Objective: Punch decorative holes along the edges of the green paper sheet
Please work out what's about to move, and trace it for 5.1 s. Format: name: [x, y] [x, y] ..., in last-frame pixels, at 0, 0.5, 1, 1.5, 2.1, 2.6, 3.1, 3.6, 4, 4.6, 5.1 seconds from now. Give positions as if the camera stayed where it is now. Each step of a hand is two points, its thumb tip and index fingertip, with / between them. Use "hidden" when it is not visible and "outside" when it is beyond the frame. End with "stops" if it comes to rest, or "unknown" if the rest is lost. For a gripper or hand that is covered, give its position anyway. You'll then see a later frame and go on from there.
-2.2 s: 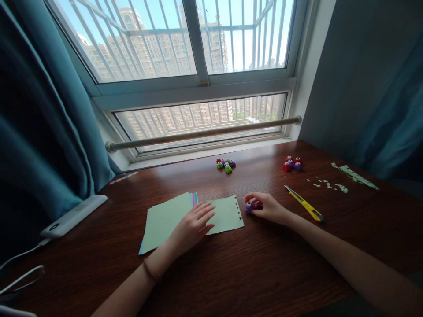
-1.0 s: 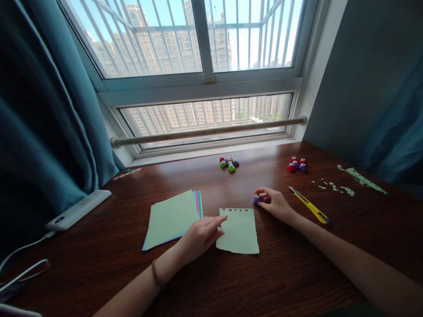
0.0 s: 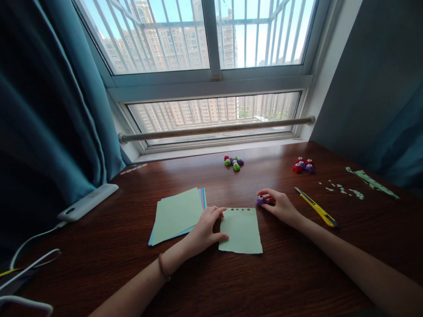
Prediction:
green paper sheet with punched holes: [241, 231] [242, 229] [234, 219] [234, 218] [233, 215] [234, 216] [239, 222] [243, 229] [241, 230] [245, 235] [245, 235]
purple hole punch: [260, 201] [261, 201] [258, 200] [258, 202] [257, 201] [257, 203] [255, 205] [255, 208] [255, 208] [255, 208] [255, 200]
left hand: [229, 235]/[228, 210] [227, 231]/[232, 217] [221, 216]/[222, 201] [223, 216]/[223, 205] [222, 215]/[222, 205] [222, 215]/[222, 204] [227, 225]/[229, 208] [231, 232]/[234, 216] [229, 229]/[229, 209] [248, 212]/[253, 194] [254, 212]/[259, 210]
right hand: [262, 204]/[258, 195] [262, 204]/[258, 196] [260, 205]/[257, 197] [259, 208]/[257, 200] [259, 207]/[257, 199] [258, 210]/[255, 200] [258, 210]/[252, 203] [257, 212]/[251, 205] [258, 213]/[252, 205] [251, 197]/[250, 186] [254, 201]/[250, 195]

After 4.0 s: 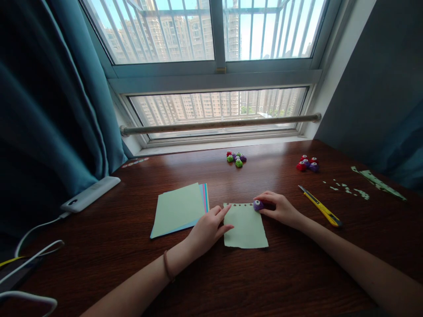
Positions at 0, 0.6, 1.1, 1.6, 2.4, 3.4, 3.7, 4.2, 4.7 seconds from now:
purple hole punch: [258, 205] [258, 205] [258, 197] [257, 199] [242, 185] [255, 196] [256, 194] [295, 170] [298, 167]
left hand: [232, 225]/[232, 205] [252, 209]/[257, 191] [257, 209]/[262, 207] [258, 203]/[254, 201] [239, 184]/[240, 189] [256, 200]/[252, 195] [254, 201]/[255, 192] [254, 205]/[258, 200] [254, 205]/[260, 203]
right hand: [261, 210]/[255, 202] [254, 194]/[253, 183] [256, 198]/[252, 192] [258, 190]/[258, 184] [257, 205]/[257, 207] [265, 191]/[260, 184] [258, 195]/[255, 191] [294, 167]/[295, 167] [328, 168]/[327, 174]

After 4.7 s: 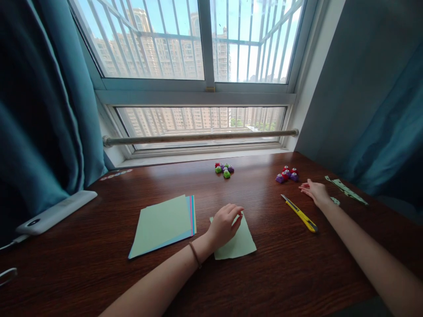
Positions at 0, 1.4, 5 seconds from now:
left hand: [240, 216]/[245, 213] [244, 224]/[244, 229] outside/[140, 297]
right hand: [306, 179]/[305, 184] [309, 177]/[305, 185] [229, 177]/[230, 173]

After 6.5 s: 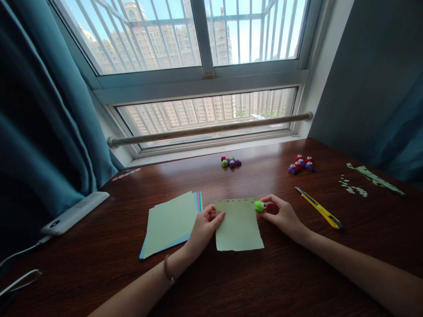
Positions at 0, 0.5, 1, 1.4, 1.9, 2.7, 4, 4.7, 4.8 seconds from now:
green paper sheet with punched holes: [238, 225] [237, 224] [238, 225] [238, 224] [239, 227] [241, 232] stops
green hole punch: [260, 206] [258, 209] [258, 208] [256, 210] [256, 212] [255, 216] stops
left hand: [226, 213]/[221, 217] [225, 212]/[221, 214] [226, 215]/[222, 216] [226, 213]/[223, 215] [228, 215]/[226, 214] [232, 220]/[230, 219] [230, 231]/[221, 243] [231, 243]/[224, 253] [232, 245]/[223, 254]
right hand: [260, 213]/[261, 205] [262, 215]/[260, 206] [261, 214]/[259, 208] [259, 217]/[256, 208] [259, 217]/[255, 208] [258, 221]/[253, 212] [270, 201]/[278, 219] [266, 202]/[266, 207] [266, 202]/[266, 208]

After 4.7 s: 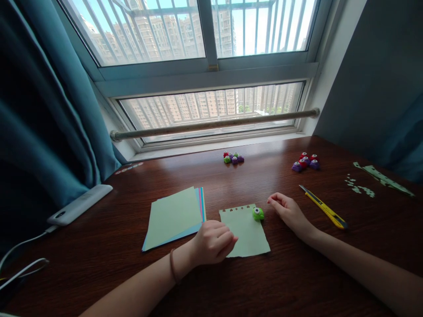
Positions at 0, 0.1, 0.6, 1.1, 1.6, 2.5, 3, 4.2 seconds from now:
left hand: [233, 239]/[226, 249] [233, 241]/[225, 250] [234, 242]/[226, 251] [235, 243]/[225, 252] [218, 218]/[218, 216] [175, 211]/[160, 198] [181, 216]/[176, 197] [193, 226]/[195, 226]

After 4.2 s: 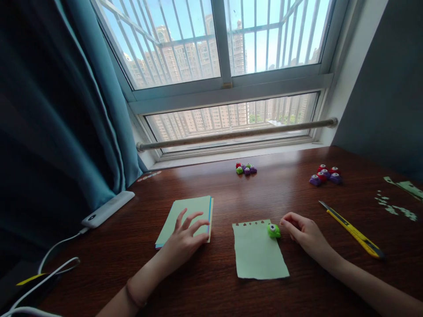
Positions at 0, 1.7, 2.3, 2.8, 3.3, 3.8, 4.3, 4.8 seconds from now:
right hand: [282, 221]/[283, 228] [286, 214]/[283, 224] stops

